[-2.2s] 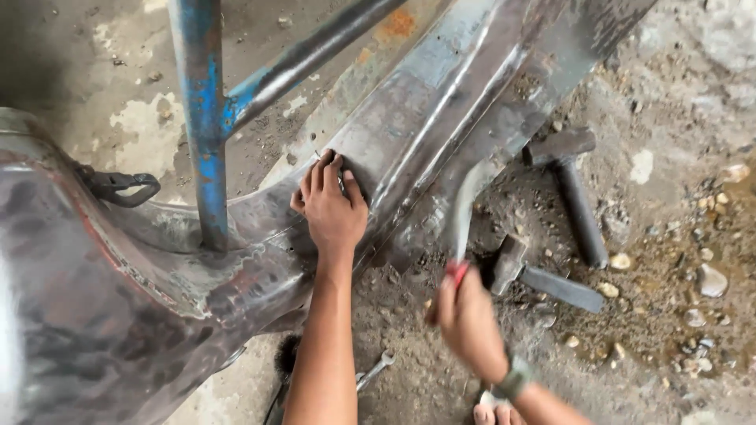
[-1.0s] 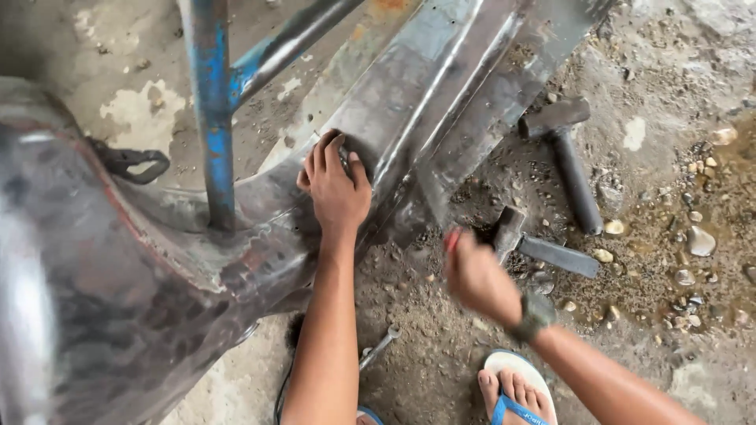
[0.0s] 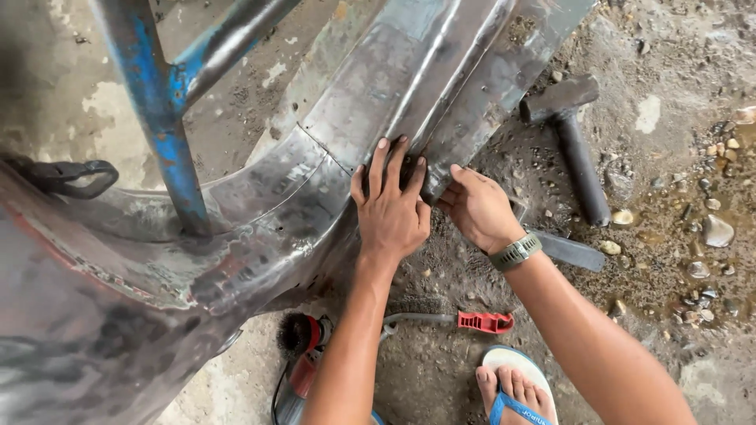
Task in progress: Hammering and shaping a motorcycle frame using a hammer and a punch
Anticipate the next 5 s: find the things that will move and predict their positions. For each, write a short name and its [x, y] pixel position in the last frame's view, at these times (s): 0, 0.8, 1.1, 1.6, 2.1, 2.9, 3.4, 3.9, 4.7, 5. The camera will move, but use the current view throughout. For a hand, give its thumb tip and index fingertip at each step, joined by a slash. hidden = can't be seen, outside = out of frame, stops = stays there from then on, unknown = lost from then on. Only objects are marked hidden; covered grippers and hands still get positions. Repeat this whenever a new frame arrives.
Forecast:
small hammer with light steel head and flat black handle: [547, 244] [547, 244] [547, 244] [547, 244] [532, 241] [447, 173] [462, 172] [438, 175] [469, 170] [547, 219]
left hand: [417, 195]/[423, 162] [402, 199]/[412, 170] [382, 187]/[391, 161] [387, 208]/[394, 194] [412, 229]/[437, 232] [417, 200]/[439, 196] [418, 200]/[443, 206] [421, 200]/[443, 215] [417, 202]/[438, 197] [412, 193]/[444, 175]
right hand: [453, 169]/[436, 164] [415, 160]/[425, 164] [420, 163]/[427, 163] [529, 228]/[533, 216] [536, 265]/[554, 246] [467, 185]/[490, 173] [470, 179]/[483, 156] [458, 178]/[489, 176] [485, 175]/[512, 184] [556, 232]/[564, 238]

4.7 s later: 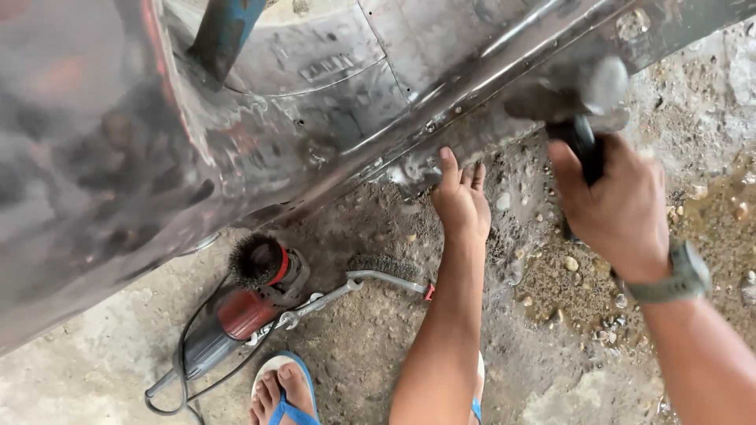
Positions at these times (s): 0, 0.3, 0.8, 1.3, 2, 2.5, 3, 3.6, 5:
small hammer with light steel head and flat black handle: [574, 130] [580, 213] [525, 187] [514, 172] [527, 162] [557, 166] [540, 163] [512, 157] [481, 157]
left hand: [445, 153]/[453, 159] [441, 142]/[465, 139] [445, 140]/[432, 150] [464, 86]/[439, 18] [465, 86]/[435, 18] [453, 111]/[435, 18] [449, 116]/[456, 19] [468, 100]/[440, 42] [483, 149]/[489, 169]
right hand: [560, 146]/[575, 166] [568, 229]/[568, 238] [530, 177]/[497, 183] [511, 150]/[477, 165] [521, 143]/[492, 158] [529, 181]/[534, 180] [504, 189]/[518, 173] [490, 176]/[492, 160] [582, 180]/[592, 181]

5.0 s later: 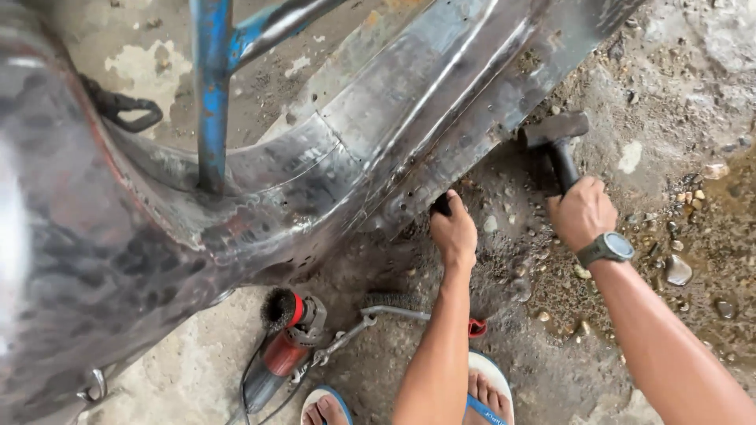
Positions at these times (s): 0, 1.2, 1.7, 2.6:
large dark hammer with round handle: [565, 168] [477, 174] [469, 174] [535, 225]
left hand: [450, 193]/[464, 208] [462, 209]/[463, 218] stops
right hand: [563, 197]/[576, 195] [467, 211]/[486, 214] [463, 206]/[479, 211] [517, 254]/[507, 260]

